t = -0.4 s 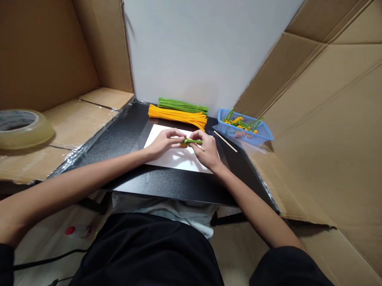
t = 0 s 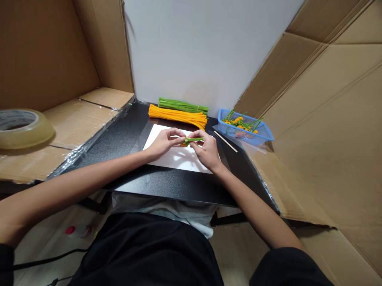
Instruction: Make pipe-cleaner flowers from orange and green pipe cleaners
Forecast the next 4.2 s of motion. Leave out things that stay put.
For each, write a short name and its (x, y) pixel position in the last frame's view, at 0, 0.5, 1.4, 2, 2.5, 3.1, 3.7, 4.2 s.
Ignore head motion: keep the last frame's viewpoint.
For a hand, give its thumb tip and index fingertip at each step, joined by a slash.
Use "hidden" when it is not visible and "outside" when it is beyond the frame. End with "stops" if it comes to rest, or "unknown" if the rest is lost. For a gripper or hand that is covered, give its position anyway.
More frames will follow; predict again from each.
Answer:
left hand: (188, 139)/(185, 138) (189, 139)/(185, 140) (189, 137)/(183, 138) (186, 142)/(185, 142) (187, 141)/(185, 144) (190, 144)/(188, 133) (190, 146)/(189, 139) (191, 145)/(192, 144)
right hand: (185, 138)/(189, 139) (183, 140)/(189, 140) (185, 136)/(187, 137) (187, 137)/(189, 140) (188, 137)/(189, 141) (189, 133)/(192, 137) (187, 149)/(185, 144) (187, 147)/(190, 148)

